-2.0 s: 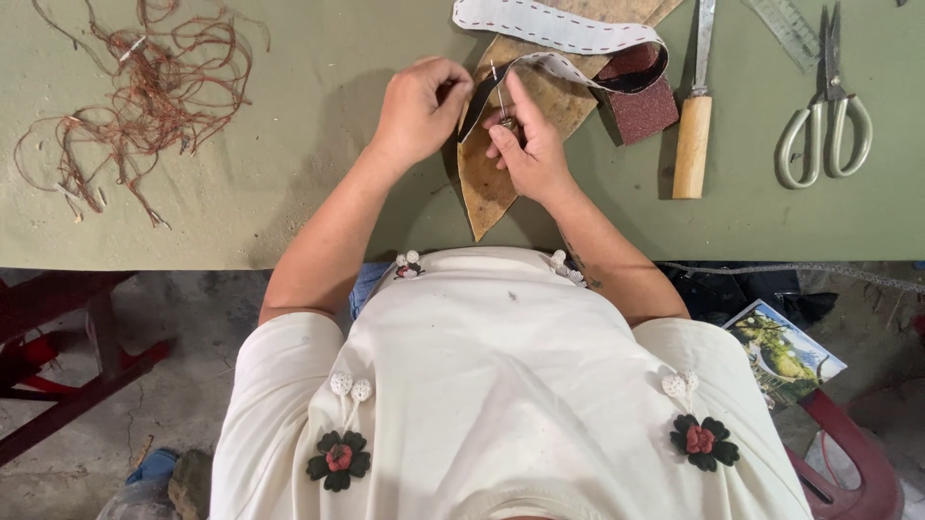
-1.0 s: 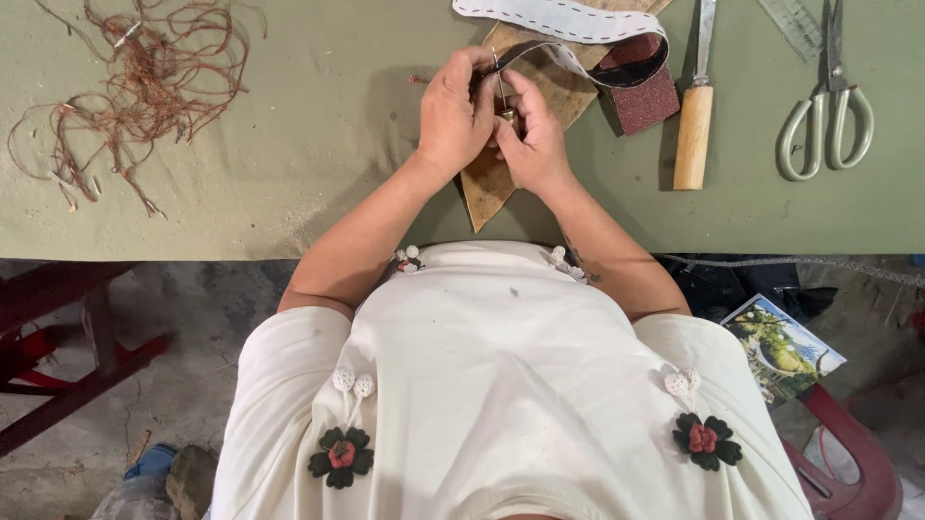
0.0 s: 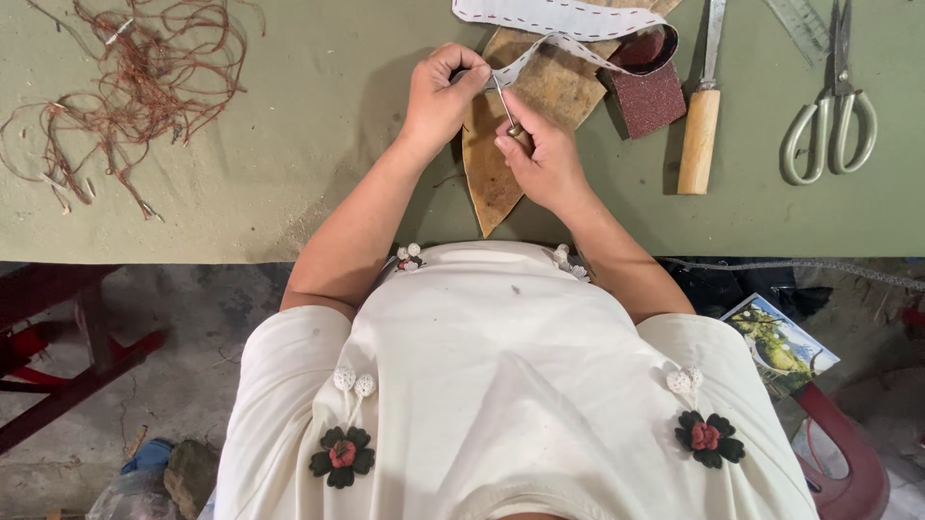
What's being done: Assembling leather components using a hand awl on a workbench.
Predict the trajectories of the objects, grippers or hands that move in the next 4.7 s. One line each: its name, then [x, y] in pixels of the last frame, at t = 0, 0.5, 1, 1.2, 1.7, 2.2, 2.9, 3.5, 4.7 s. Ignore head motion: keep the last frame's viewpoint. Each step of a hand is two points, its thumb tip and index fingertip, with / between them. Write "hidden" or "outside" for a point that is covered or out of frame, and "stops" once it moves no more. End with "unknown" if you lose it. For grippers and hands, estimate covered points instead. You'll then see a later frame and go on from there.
black and white stitched leather strap: [619, 23] [614, 26] [613, 23] [610, 22] [611, 24] [605, 18] [593, 21] [598, 21] [576, 68]
hand awl with brass collar: [515, 130] [519, 138] [520, 127] [519, 127] [506, 127] [505, 125] [499, 116] [508, 118] [543, 105]
short piece of brown thread: hidden hidden hidden hidden [478, 82] [476, 79] [470, 66] hidden [435, 86]
left hand: [485, 68]/[483, 79] [486, 75]/[483, 86] [483, 73]/[480, 82] [486, 73]/[487, 81] [475, 65]/[472, 78] [470, 66]/[465, 79] [466, 57]/[462, 70] [466, 61]/[466, 68] [470, 141]/[483, 129]
right hand: [503, 140]/[505, 93] [509, 147]/[508, 102] [514, 134]/[507, 98] [513, 135]/[506, 95] [500, 132]/[493, 93] [500, 131]/[488, 86] [489, 122]/[485, 79] [500, 126]/[491, 86] [508, 102]/[509, 67]

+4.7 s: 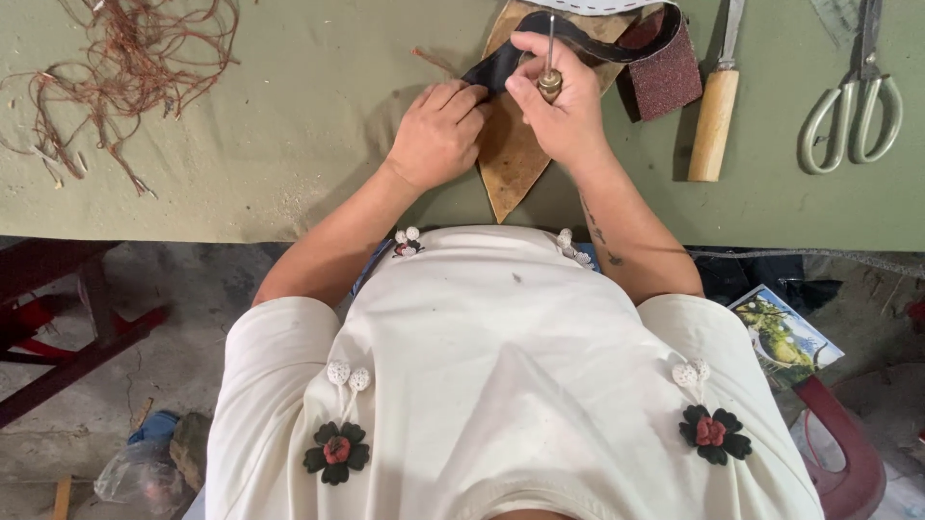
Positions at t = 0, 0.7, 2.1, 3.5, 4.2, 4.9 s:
black and white stitched leather strap: [585, 42] [503, 56] [487, 76] [505, 46] [512, 38] [515, 38]
hand awl with brass collar: [549, 82] [542, 77] [535, 83] [529, 87] [528, 86] [535, 73]
short piece of brown thread: [435, 61] [419, 75] hidden hidden hidden [445, 83]
left hand: [471, 120]/[485, 107] [475, 105]/[474, 97] [443, 120]/[441, 96] [462, 108]/[450, 89] [449, 82]/[455, 86] [456, 83]/[459, 92]
right hand: [511, 78]/[514, 40] [512, 71]/[519, 30] [504, 82]/[512, 35] [498, 83]/[497, 58] [497, 86]/[497, 47] [501, 59]/[497, 48]

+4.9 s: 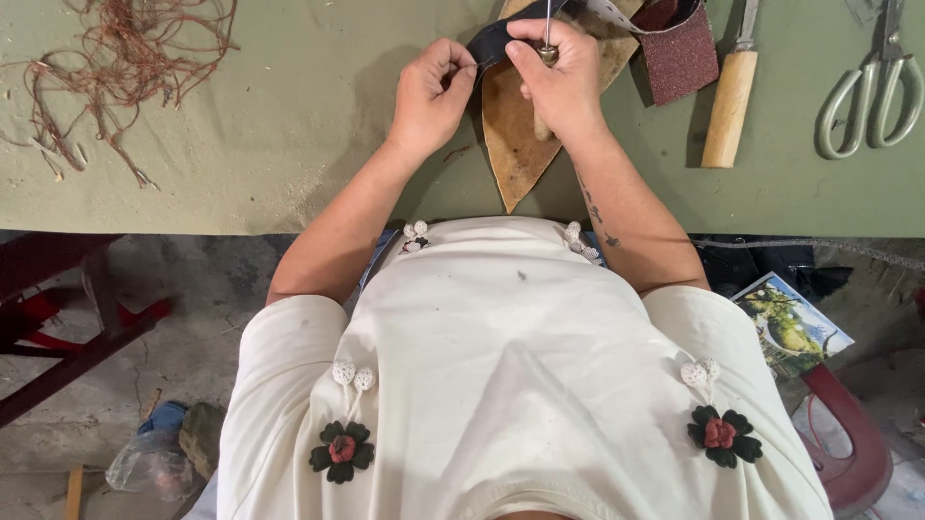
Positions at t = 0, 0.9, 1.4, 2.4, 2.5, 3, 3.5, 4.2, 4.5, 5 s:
black and white stitched leather strap: [528, 19] [528, 14] [544, 6] [600, 17] [599, 17] [600, 17] [601, 25] [644, 36] [645, 39] [617, 26]
hand awl with brass collar: [548, 56] [557, 51] [565, 48] [508, 96] [508, 94] [508, 93] [504, 97] [505, 89] [517, 91] [520, 89]
short piece of brown thread: [454, 68] [464, 28] [471, 5] hidden hidden hidden hidden hidden hidden hidden
left hand: [466, 68]/[469, 77] [491, 84]/[486, 71] [491, 62]/[499, 26] [461, 24]/[478, 15] [463, 29]/[477, 17] [465, 29]/[480, 20] [474, 28]/[469, 38] [484, 29]/[491, 31] [500, 50]/[509, 53] [476, 44]/[484, 36]
right hand: [512, 41]/[508, 30] [522, 36]/[521, 24] [529, 32]/[528, 18] [504, 109]/[501, 61] [506, 106]/[500, 59] [504, 102]/[500, 57] [503, 104]/[494, 63] [509, 101]/[501, 61] [517, 99]/[509, 57] [520, 98]/[517, 57]

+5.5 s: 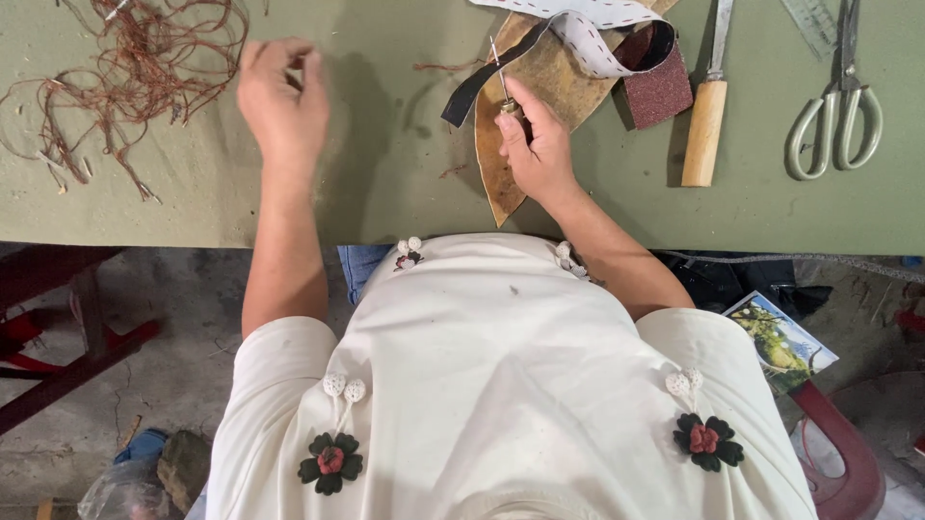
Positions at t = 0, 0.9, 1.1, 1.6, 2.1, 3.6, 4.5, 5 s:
black and white stitched leather strap: [593, 51] [599, 52] [597, 54] [584, 47] [578, 43] [580, 41] [584, 42] [571, 43]
hand awl with brass collar: [510, 108] [511, 105] [507, 108] [508, 121] [515, 136] [558, 105] [550, 132] [560, 119]
short piece of brown thread: [445, 66] hidden hidden hidden hidden [500, 90] [520, 115] [514, 106]
left hand: [312, 54]/[310, 46] [494, 66]/[493, 68] [483, 56]/[482, 70] [470, 51]/[468, 64] [458, 41]/[461, 52] [486, 75]/[488, 78] [467, 74]/[477, 53] [476, 90]/[512, 89]
right hand: [506, 118]/[506, 82] [506, 117]/[509, 79] [503, 118]/[501, 80] [500, 128]/[499, 86] [510, 149]/[508, 112] [519, 116]/[525, 117] [500, 159]/[524, 110] [519, 128]/[531, 97]

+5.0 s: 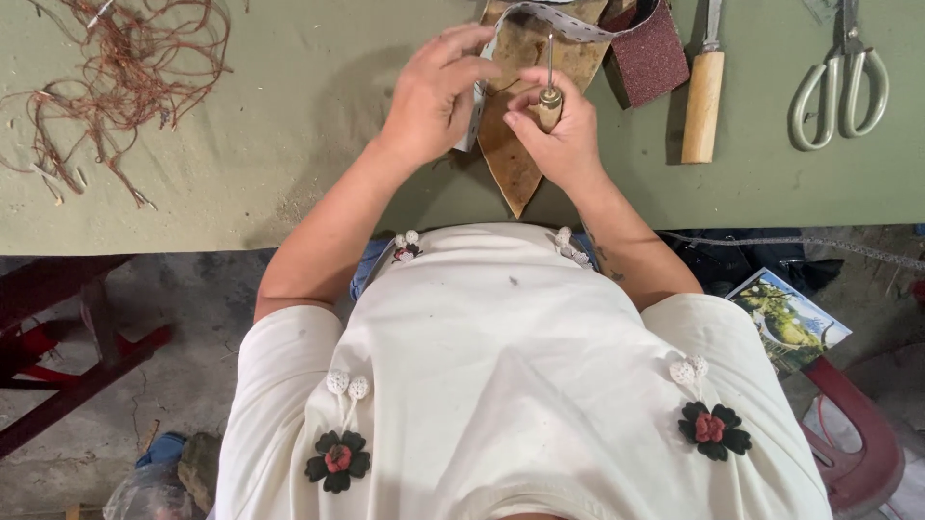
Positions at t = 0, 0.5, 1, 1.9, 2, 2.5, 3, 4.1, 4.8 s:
black and white stitched leather strap: [556, 20] [548, 32] [476, 109] [464, 109] [464, 109] [465, 109] [473, 108] [514, 75] [509, 56]
hand awl with brass collar: [551, 101] [575, 95] [523, 103] [503, 121] [503, 119] stops
left hand: [461, 75]/[498, 72] [481, 70]/[492, 71] [466, 67]/[470, 53] [436, 85]/[472, 58] [437, 84]/[472, 57] [439, 84]/[475, 59] [468, 52]/[463, 62] [451, 80]/[473, 79] [478, 91]/[493, 58]
right hand: [509, 113]/[519, 79] [534, 93]/[542, 69] [523, 114]/[514, 69] [508, 133]/[491, 90] [508, 132]/[492, 89] [508, 131]/[492, 89] [502, 130]/[488, 89] [499, 124]/[498, 96] [513, 118]/[493, 96]

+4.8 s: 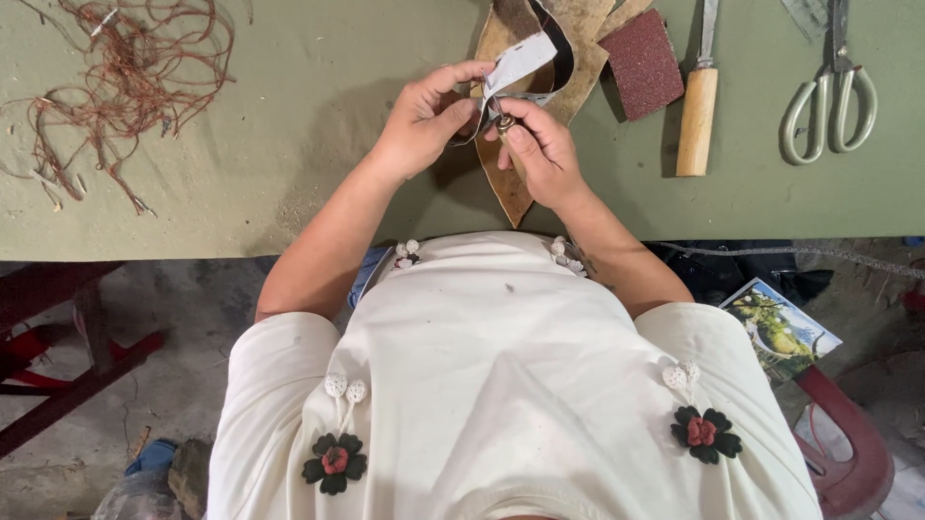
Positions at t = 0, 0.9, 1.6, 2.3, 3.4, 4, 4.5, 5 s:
black and white stitched leather strap: [509, 69] [493, 106] [492, 103] [523, 93] [528, 90] [513, 98] [494, 104] [498, 113]
hand awl with brass collar: [506, 126] [510, 134] [511, 128] [504, 124] [511, 118] [499, 122] [501, 128] [528, 114]
short piece of brown thread: hidden [472, 96] hidden hidden hidden [483, 79] [472, 76] [498, 121]
left hand: [478, 102]/[493, 71] [468, 70]/[474, 79] [446, 81]/[466, 35] [489, 109]/[502, 94] [497, 76]/[490, 62] [478, 62]/[478, 77] [460, 51]/[458, 69] [482, 105]/[481, 95]
right hand: [512, 130]/[492, 107] [504, 141]/[493, 117] [502, 134]/[494, 116] [502, 137]/[500, 116] [503, 126]/[504, 84] [493, 133]/[490, 87] [497, 137]/[491, 95] [516, 118]/[512, 82]

